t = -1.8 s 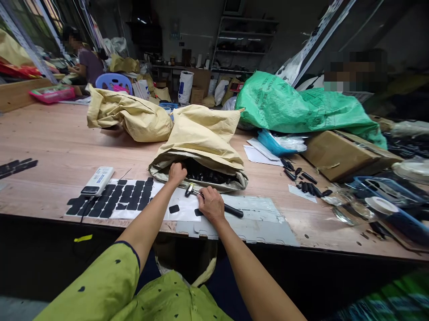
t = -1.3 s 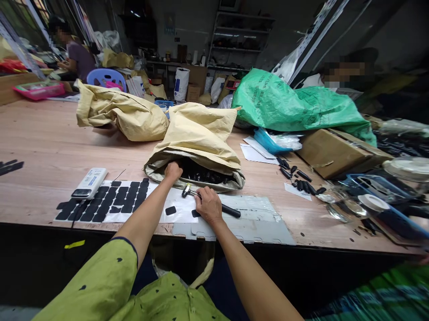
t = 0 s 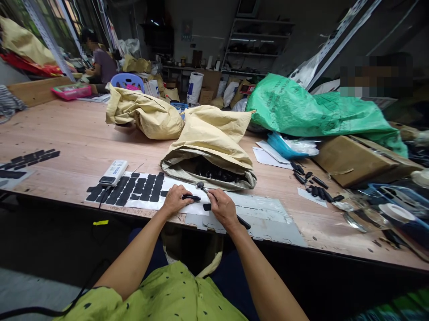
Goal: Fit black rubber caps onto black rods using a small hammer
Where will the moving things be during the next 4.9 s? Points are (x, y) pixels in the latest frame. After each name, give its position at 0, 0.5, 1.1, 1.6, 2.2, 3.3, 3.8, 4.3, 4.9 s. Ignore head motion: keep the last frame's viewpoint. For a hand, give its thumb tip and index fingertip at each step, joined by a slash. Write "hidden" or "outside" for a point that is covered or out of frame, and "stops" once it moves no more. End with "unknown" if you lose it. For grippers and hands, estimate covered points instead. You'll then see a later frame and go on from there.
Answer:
small hammer with black handle: (223, 206) (225, 210) (228, 202) (227, 201) (227, 201) (226, 199) (227, 201) (223, 214) (230, 213)
black rod: hidden hidden hidden hidden hidden (196, 185) (196, 201) stops
left hand: (193, 200)/(193, 196) (192, 200)/(193, 196) (191, 201)/(192, 198) (192, 202)/(192, 199) (198, 265)/(202, 256) (193, 188)/(195, 185) (195, 204)/(196, 199) stops
right hand: (210, 193)/(207, 193) (209, 197)/(206, 197) (213, 191)/(211, 192) (212, 192)/(212, 192) (212, 192)/(212, 192) (212, 192)/(212, 191) (212, 192)/(211, 192) (207, 202)/(203, 202) (213, 200)/(210, 201)

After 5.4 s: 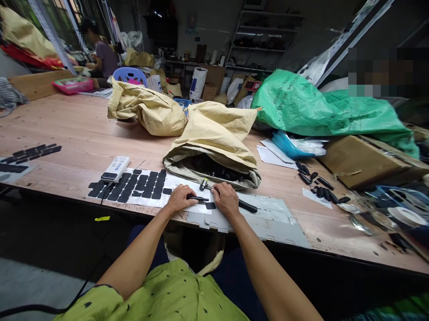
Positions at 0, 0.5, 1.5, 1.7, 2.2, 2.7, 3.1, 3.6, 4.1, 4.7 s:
small hammer with black handle: (229, 198) (229, 197) (228, 199) (229, 197) (229, 197) (229, 197) (230, 200) (221, 212) (229, 215) (229, 198)
black rod: hidden hidden hidden hidden (198, 168) (196, 196) stops
left hand: (197, 200)/(196, 198) (198, 197)/(197, 200) (200, 169)/(201, 168) (196, 168)/(198, 168) (202, 171)/(203, 169) (197, 201)/(197, 190) (195, 200)/(196, 193) (193, 200)/(194, 188) (194, 199)/(197, 195) (196, 199)/(196, 196)
right hand: (214, 189)/(213, 188) (213, 189)/(213, 189) (214, 189)/(213, 189) (214, 189)/(213, 189) (214, 189)/(213, 188) (213, 190)/(213, 188) (215, 189)/(213, 188) (205, 199)/(200, 192) (212, 200)/(207, 194) (214, 189)/(212, 187)

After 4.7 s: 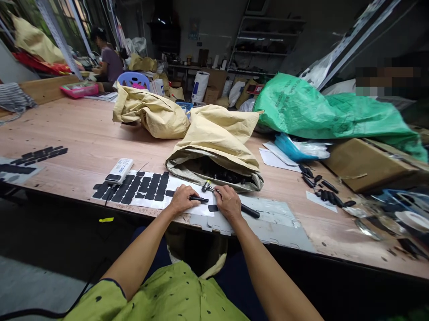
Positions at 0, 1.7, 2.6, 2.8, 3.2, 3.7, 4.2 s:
small hammer with black handle: (231, 202) (231, 200) (231, 200) (234, 204) (231, 214) (228, 214) (235, 217)
left hand: (199, 202)/(199, 199) (205, 167)/(206, 164) (197, 201)/(199, 196) stops
right hand: (216, 192)/(214, 189) (216, 192)/(215, 190) (216, 192)/(215, 190) (219, 192)/(216, 190) (214, 201)/(210, 199) (211, 201)/(207, 200) (217, 203)/(213, 201)

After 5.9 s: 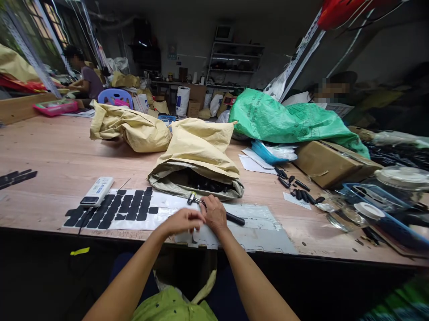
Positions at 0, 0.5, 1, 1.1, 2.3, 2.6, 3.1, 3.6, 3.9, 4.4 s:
small hammer with black handle: (217, 210) (216, 210) (218, 210) (217, 210) (216, 210) (217, 210) (218, 220) (217, 224) (222, 227) (221, 216)
black rod: hidden hidden (189, 190) (186, 199) (185, 214) stops
left hand: (203, 226)/(207, 226) (196, 186)/(191, 185) (185, 195)/(184, 193) (182, 206)/(181, 203) (185, 217)/(184, 213) stops
right hand: (202, 203)/(201, 202) (202, 203)/(201, 202) (202, 203)/(201, 201) (202, 203)/(201, 201) (202, 203)/(202, 201) (202, 203)/(201, 201) (202, 208)/(197, 206) (200, 214)/(196, 212) (203, 216)/(200, 214) (206, 207)/(203, 205)

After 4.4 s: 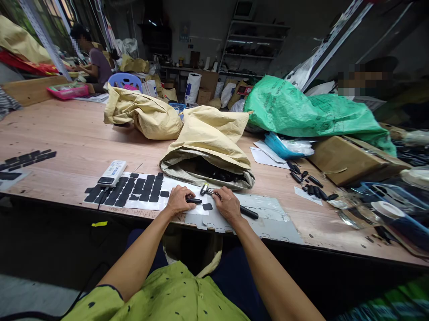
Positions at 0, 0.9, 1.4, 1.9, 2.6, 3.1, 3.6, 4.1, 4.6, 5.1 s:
small hammer with black handle: (230, 203) (230, 203) (230, 203) (230, 202) (231, 203) (225, 207) (226, 213) (231, 204) (226, 200) (226, 201)
black rod: (194, 201) (200, 253) hidden hidden hidden hidden hidden hidden hidden hidden
black rod: hidden hidden hidden hidden (194, 198) (193, 198) (193, 198) (193, 199) (193, 201) (196, 212)
left hand: (195, 205)/(195, 198) (199, 263)/(200, 256) (205, 172)/(204, 174) (200, 168)/(196, 169) (196, 202)/(195, 196) (195, 202)/(194, 198) (195, 202)/(195, 198) (193, 202)/(194, 199) (194, 203)/(193, 199) (199, 217)/(197, 214)

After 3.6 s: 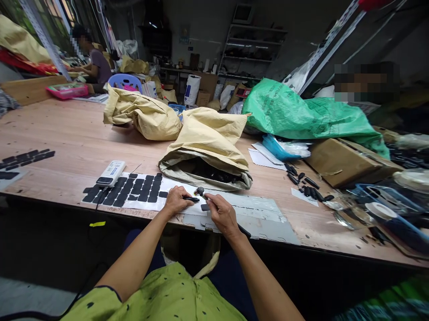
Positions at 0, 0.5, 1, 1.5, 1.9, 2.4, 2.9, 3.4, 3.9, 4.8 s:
small hammer with black handle: (224, 213) (228, 204) (224, 201) stops
black rod: (191, 199) (191, 200) (191, 201) (194, 212) hidden hidden hidden hidden hidden hidden
left hand: (193, 203)/(193, 198) (192, 203)/(192, 199) (192, 204)/(191, 200) (197, 217)/(195, 214) (195, 261)/(201, 254) (190, 214)/(192, 197) (185, 220)/(189, 201) (184, 223)/(186, 202) (183, 220)/(184, 202) (191, 202)/(192, 191)
right hand: (208, 201)/(203, 195) (213, 193)/(209, 189) stops

